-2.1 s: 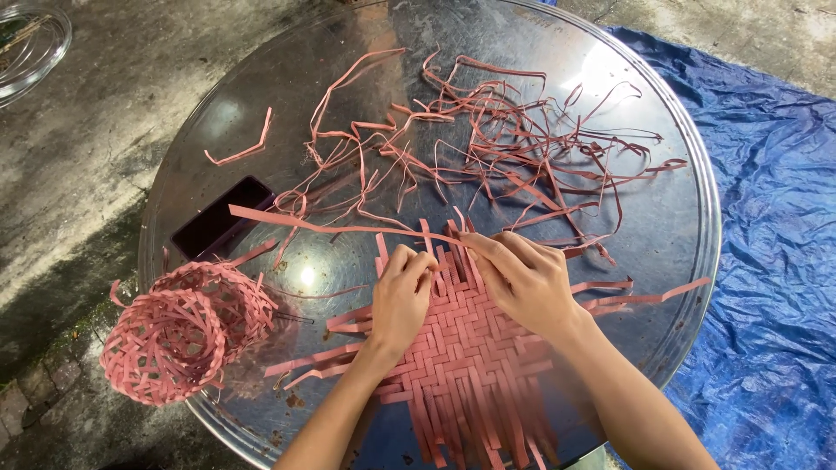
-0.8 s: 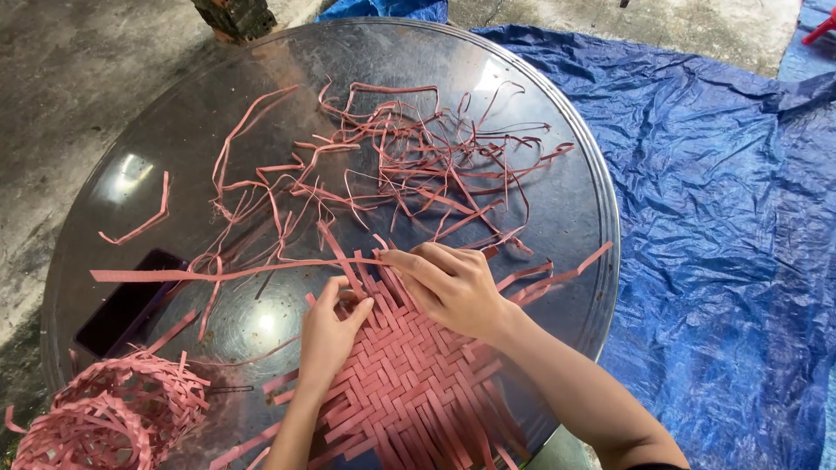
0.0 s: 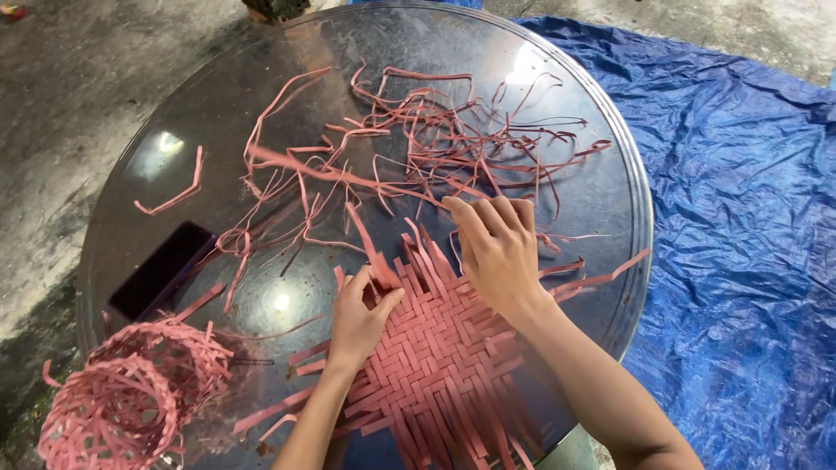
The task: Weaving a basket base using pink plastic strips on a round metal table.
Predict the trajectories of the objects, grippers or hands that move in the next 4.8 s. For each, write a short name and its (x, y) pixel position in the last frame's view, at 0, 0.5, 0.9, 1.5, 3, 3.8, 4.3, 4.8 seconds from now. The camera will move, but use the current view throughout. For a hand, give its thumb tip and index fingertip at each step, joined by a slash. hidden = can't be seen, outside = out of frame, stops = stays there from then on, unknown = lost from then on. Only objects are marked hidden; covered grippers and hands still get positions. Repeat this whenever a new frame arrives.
long pink plastic strip: (411, 195) (397, 253) (399, 273) (399, 278) (417, 282) stops
left hand: (403, 289)/(391, 288) (399, 301)/(408, 304) (410, 306)/(417, 306) (412, 312)/(420, 309) (427, 351)/(372, 296) (429, 350)/(371, 294) (433, 364)/(353, 291) (393, 360)/(348, 317)
right hand: (464, 213)/(443, 204) (433, 238)/(425, 247) (433, 258)/(434, 263) (420, 266)/(422, 273) (437, 281)/(414, 279) (420, 285)/(402, 284) (431, 281)/(416, 277) (421, 288)/(416, 279)

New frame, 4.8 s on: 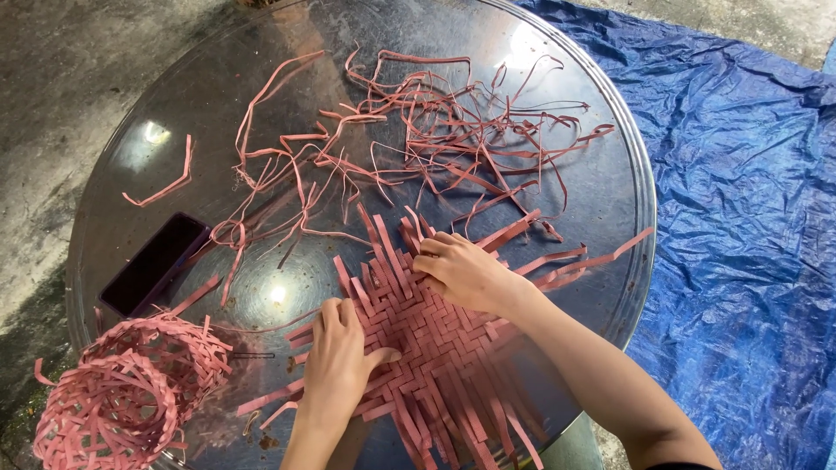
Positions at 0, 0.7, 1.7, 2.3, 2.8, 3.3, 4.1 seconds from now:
left hand: (397, 354)/(349, 312) (392, 354)/(348, 314) (401, 356)/(344, 311) (368, 291)/(336, 303) (406, 336)/(376, 294) (407, 335)/(377, 293) (428, 322)/(402, 270)

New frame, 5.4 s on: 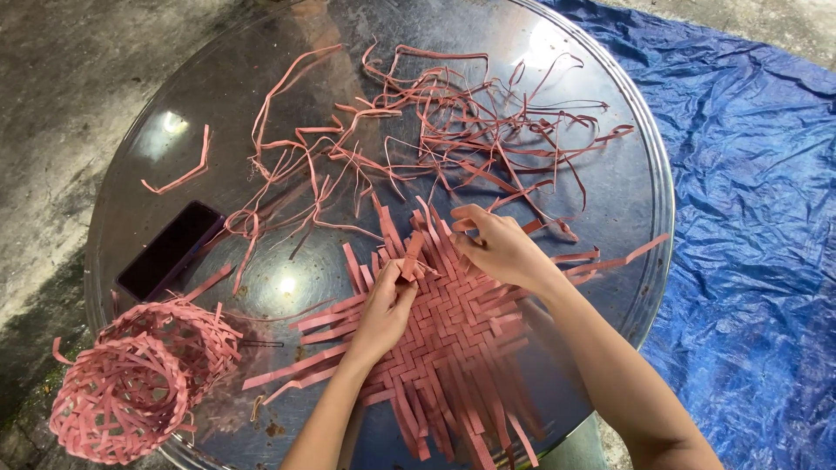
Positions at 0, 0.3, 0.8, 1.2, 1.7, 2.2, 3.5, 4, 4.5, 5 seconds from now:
left hand: (413, 286)/(420, 283) (414, 287)/(420, 285) (414, 286)/(421, 285) (415, 286)/(417, 286) (417, 288)/(419, 284) (421, 292)/(423, 289) (427, 295)/(425, 290) (425, 294)/(424, 289) (419, 281)/(428, 279) (440, 299)/(439, 275)
right hand: (461, 244)/(451, 223) (467, 238)/(455, 220) (457, 247)/(445, 242) (450, 247)/(448, 247) (425, 247)/(427, 236) (436, 245)/(438, 235) (424, 248)/(430, 237) (420, 266)/(436, 270) (443, 310)/(440, 306) (448, 285)/(430, 227)

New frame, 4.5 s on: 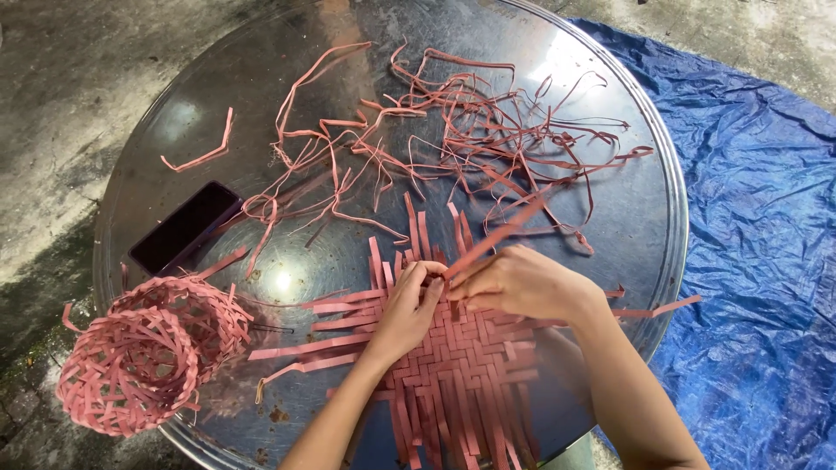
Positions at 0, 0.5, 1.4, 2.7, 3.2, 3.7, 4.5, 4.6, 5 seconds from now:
left hand: (438, 278)/(446, 277) (455, 298)/(457, 275) (469, 314)/(445, 280) (480, 347)/(445, 281) (445, 336)/(446, 282) (450, 371)/(418, 273) (438, 366)/(406, 289) stops
right hand: (464, 307)/(461, 304) (469, 284)/(455, 226) (484, 300)/(469, 269) (484, 331)/(461, 262) (485, 332)/(464, 271) stops

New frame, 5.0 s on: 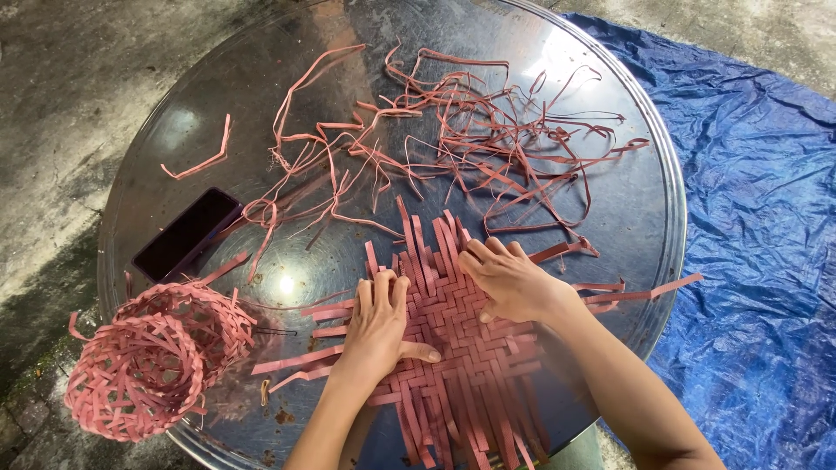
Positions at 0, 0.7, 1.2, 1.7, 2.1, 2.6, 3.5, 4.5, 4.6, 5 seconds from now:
left hand: (441, 364)/(407, 290) (433, 330)/(401, 272) (378, 298)/(362, 302) (371, 304)/(364, 309) (371, 303)/(364, 307) (383, 298)/(379, 278) (437, 287)/(419, 279) (503, 361)/(517, 317) (502, 363)/(519, 321) (508, 371)/(530, 339)
right hand: (483, 328)/(468, 268) (473, 278)/(473, 248) (528, 249)/(519, 236) (497, 239)/(499, 230) (490, 291)/(487, 267) (492, 291)/(484, 267) (491, 293)/(482, 266) (500, 274)/(494, 269) (498, 274)/(493, 269) (507, 280)/(492, 268)

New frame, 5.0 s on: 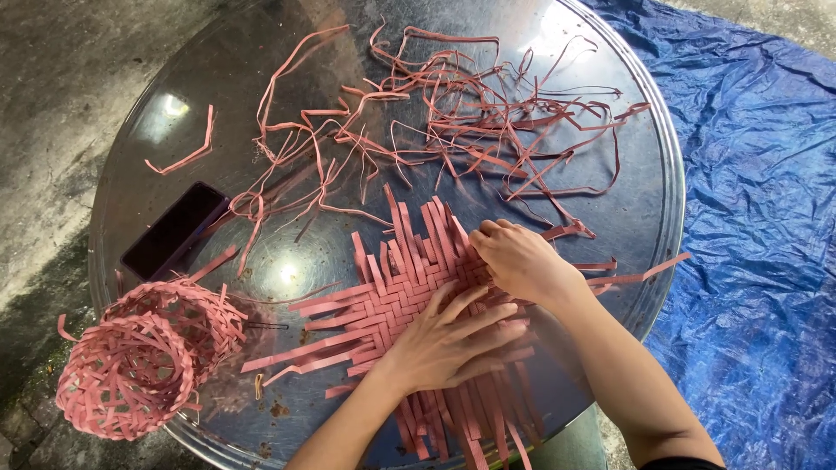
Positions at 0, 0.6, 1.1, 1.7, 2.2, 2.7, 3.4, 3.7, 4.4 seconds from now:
left hand: (500, 361)/(521, 328) (499, 362)/(518, 330) (498, 360)/(496, 343) (497, 359)/(496, 343) (385, 275)/(388, 269) (361, 275)/(366, 266) (358, 275)/(360, 257) (361, 276)/(362, 255) (348, 269)/(345, 261)
right hand: (500, 267)/(485, 256) (497, 261)/(486, 257) (504, 271)/(488, 259) (503, 260)/(485, 261) (464, 271)/(458, 247) (399, 328)/(381, 328) (393, 341)/(379, 337) (393, 343)/(379, 336) (396, 347)/(374, 341)

